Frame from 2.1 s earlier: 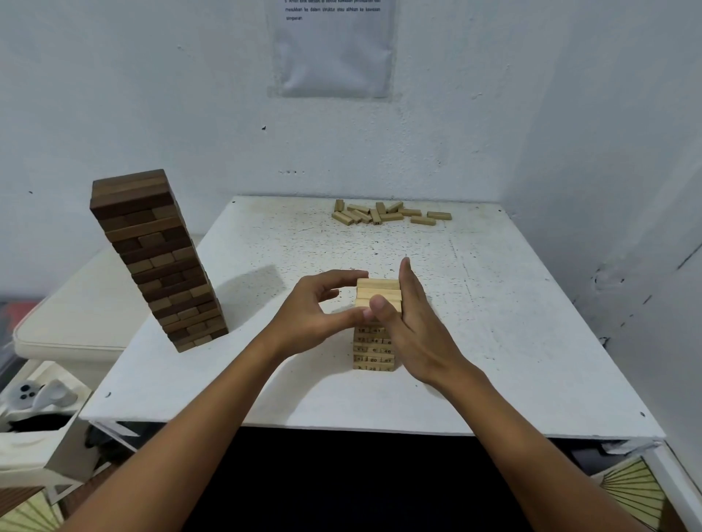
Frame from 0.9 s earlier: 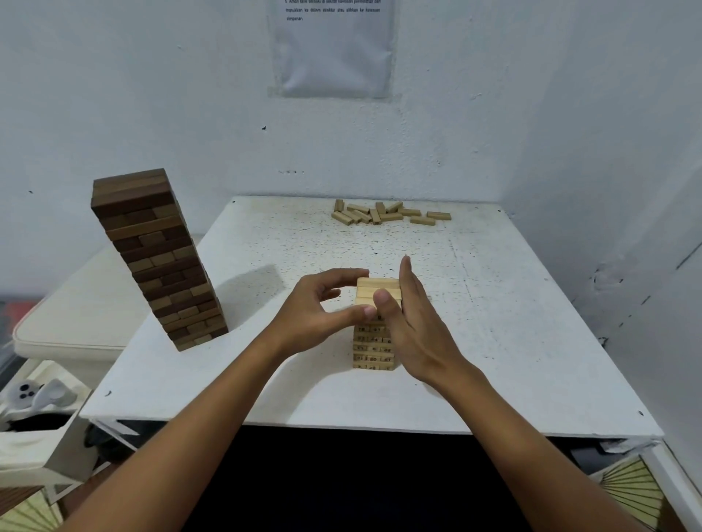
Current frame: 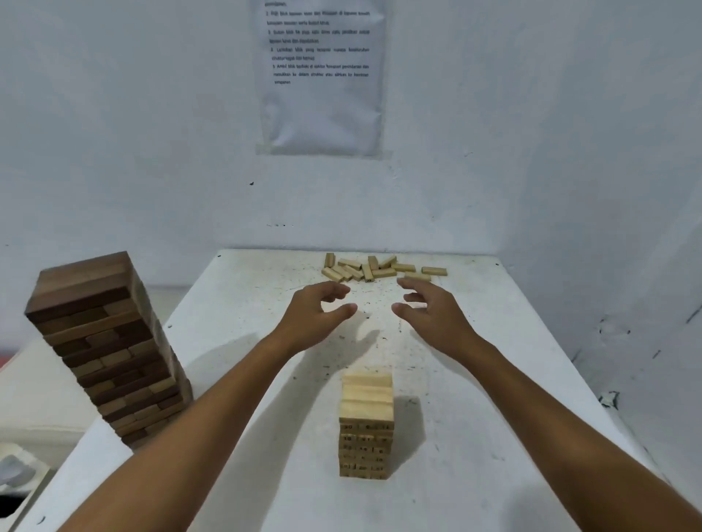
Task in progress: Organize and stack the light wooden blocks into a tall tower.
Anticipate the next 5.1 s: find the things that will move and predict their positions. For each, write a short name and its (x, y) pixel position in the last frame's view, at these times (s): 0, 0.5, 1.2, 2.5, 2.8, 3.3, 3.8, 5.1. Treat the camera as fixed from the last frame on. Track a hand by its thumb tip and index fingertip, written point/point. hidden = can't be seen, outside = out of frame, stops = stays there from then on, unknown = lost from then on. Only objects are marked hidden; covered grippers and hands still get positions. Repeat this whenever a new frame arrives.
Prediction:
light wooden block: (367, 273) (367, 273) (365, 287) (389, 346) (396, 343) stops
light wooden block: (418, 277) (418, 277) (424, 271) (416, 352) (412, 346) (412, 346) (406, 349) (405, 348)
light wooden block: (434, 271) hidden hidden (424, 348) (428, 350) (424, 344) (418, 347) (417, 347)
left hand: (355, 304)/(350, 289) (372, 285)/(373, 267) (371, 293)/(374, 287) (386, 362)/(386, 344) (395, 356)/(396, 337) (409, 364)/(410, 327) (406, 367)/(407, 332) (404, 367)/(403, 319)
right hand: (394, 303)/(396, 278) (416, 274)/(413, 268) (424, 268)/(424, 267) (412, 342)/(414, 336) (419, 329)/(422, 322) (425, 352)/(421, 324) (415, 358)/(415, 330) (405, 366)/(407, 317)

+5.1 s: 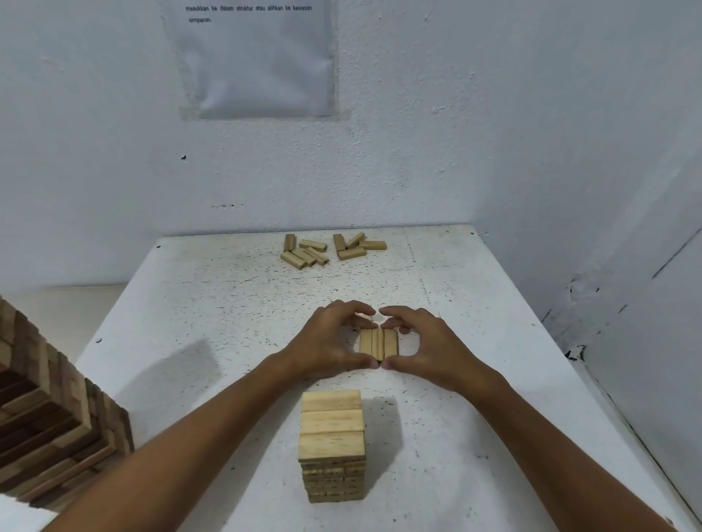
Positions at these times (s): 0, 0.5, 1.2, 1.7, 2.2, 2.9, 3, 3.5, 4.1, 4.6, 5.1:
light wooden block: (366, 343) (348, 310) (311, 381) (314, 403) (313, 405) (313, 410) (313, 408) (314, 405) (312, 419) stops
light wooden block: (378, 343) (360, 312) (329, 385) (333, 407) (332, 409) (332, 412) (333, 411) (334, 408) (334, 417) stops
light wooden block: (391, 343) (373, 311) (351, 376) (355, 398) (354, 400) (354, 405) (354, 405) (355, 402) (356, 416) stops
left hand: (378, 365)/(375, 311) (355, 334)/(351, 277) (330, 428)/(320, 315) (327, 440)/(320, 340) (332, 458)/(325, 345) (333, 474)/(325, 349) (334, 471)/(323, 349) (329, 458)/(324, 353) (317, 323)/(316, 299) (311, 272)/(304, 263) (316, 275)/(317, 271)
right hand: (379, 364)/(379, 308) (362, 335)/(357, 285) (338, 423)/(321, 361) (339, 448)/(325, 390) (336, 442)/(326, 386) (346, 463)/(328, 379) (346, 463)/(330, 376) (340, 461)/(331, 375) (344, 344)/(342, 322) (338, 266)/(332, 255) (334, 282)/(330, 275)

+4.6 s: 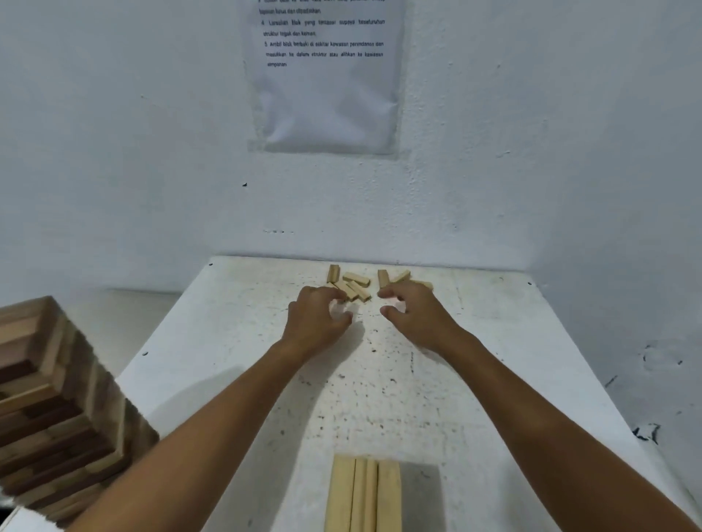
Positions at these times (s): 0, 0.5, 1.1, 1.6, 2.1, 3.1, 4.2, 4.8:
set of three light wooden blocks: (347, 291) (355, 299) (371, 367) (368, 370) (375, 371) (374, 376) stops
left hand: (353, 309)/(346, 298) (356, 312)/(357, 307) (363, 381)/(371, 369) (373, 388)/(373, 349) (366, 372)/(374, 326) (367, 373)/(367, 329) (333, 331)/(343, 304) (360, 389)/(353, 337)
right hand: (381, 307)/(376, 293) (374, 320)/(370, 312) (381, 384)/(369, 364) (379, 381)/(377, 371) (398, 361)/(385, 354) (386, 360)/(382, 324) (408, 328)/(404, 304) (378, 395)/(378, 338)

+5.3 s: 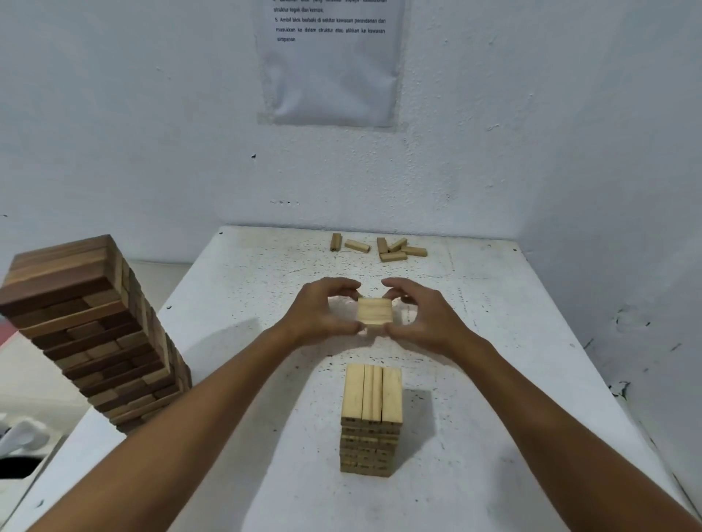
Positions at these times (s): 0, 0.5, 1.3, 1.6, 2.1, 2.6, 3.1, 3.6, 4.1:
set of three light wooden blocks: (374, 310) (376, 320) (373, 384) (373, 382) (374, 379) (373, 389) stops
light wooden block: (358, 246) (358, 246) (358, 246) (358, 246) (358, 246) (358, 246) (358, 246) (368, 251) (365, 261)
light wooden block: (394, 257) (394, 257) (394, 257) (394, 257) (394, 257) (394, 257) (394, 257) (392, 261) (394, 222)
left hand: (367, 328)/(359, 284) (359, 341)/(359, 272) (353, 417)/(355, 336) (354, 417)/(356, 339) (358, 422)/(357, 347) (349, 301)/(352, 294) (350, 255)/(341, 242) (373, 252)/(366, 247) (369, 255)/(363, 259)
right hand: (383, 331)/(381, 281) (387, 339)/(389, 274) (382, 413)/(385, 339) (380, 414)/(384, 339) (379, 418)/(383, 337) (407, 309)/(397, 285) (398, 260)/(395, 249) (389, 259)/(390, 253) (390, 231)/(389, 219)

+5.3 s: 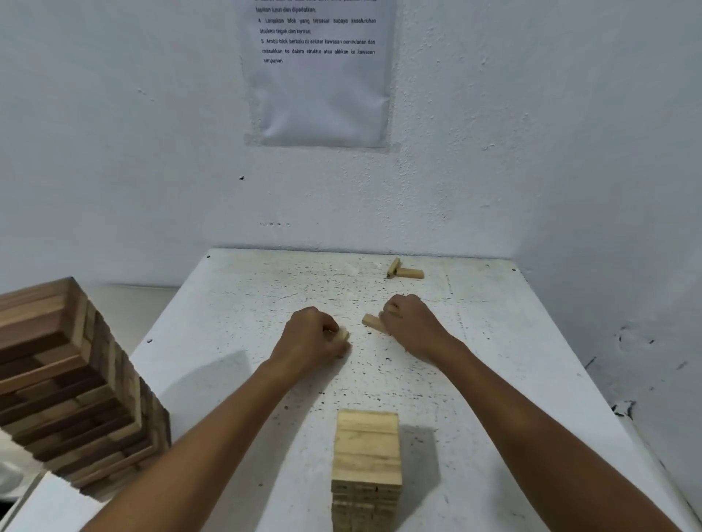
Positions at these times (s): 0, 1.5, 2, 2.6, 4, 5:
light wooden block: hidden (331, 366) (349, 364) (349, 361) (349, 339) (348, 430)
light wooden block: (340, 336) (349, 368) (362, 365) (362, 363) (367, 340) (369, 432)
light wooden block: (392, 310) (369, 372) (374, 366) (374, 365) (385, 339) (390, 431)
left hand: (348, 329)/(342, 339) (339, 389)/(350, 346) (360, 391)/(360, 349) (364, 386)/(364, 342) (367, 369)/(354, 313) (363, 471)/(358, 405)
right hand: (377, 313)/(389, 321) (363, 363)/(364, 337) (372, 381)/(364, 335) (376, 378)/(367, 333) (371, 368)/(365, 297) (372, 487)/(358, 378)

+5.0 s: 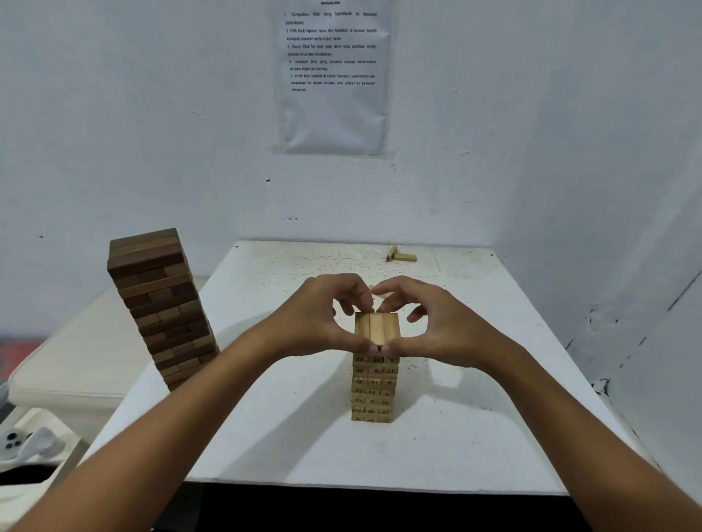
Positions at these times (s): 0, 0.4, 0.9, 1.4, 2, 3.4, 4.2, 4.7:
light wooden block: (378, 291) (378, 291) (378, 291) (381, 292) (372, 292) (385, 307) (384, 309) (388, 315)
light wooden block: (392, 253) (392, 253) (392, 253) (392, 253) (395, 263) (401, 306) (401, 309) (398, 312)
light wooden block: (406, 257) (406, 257) (406, 257) (406, 257) (406, 257) (406, 257) (406, 257) (409, 325)
left hand: (374, 348)/(370, 308) (377, 346)/(372, 302) (359, 270)/(357, 274) (395, 292)/(381, 276) (379, 292)/(379, 278) (389, 317)/(397, 311) (387, 316)/(386, 310) (392, 320)/(389, 310)
right hand: (381, 349)/(369, 292) (380, 346)/(372, 285) (402, 275)/(396, 262) (412, 252)/(409, 243) (405, 262)/(394, 260) (401, 309)/(404, 292) (387, 321)/(388, 296) (409, 325)/(404, 301)

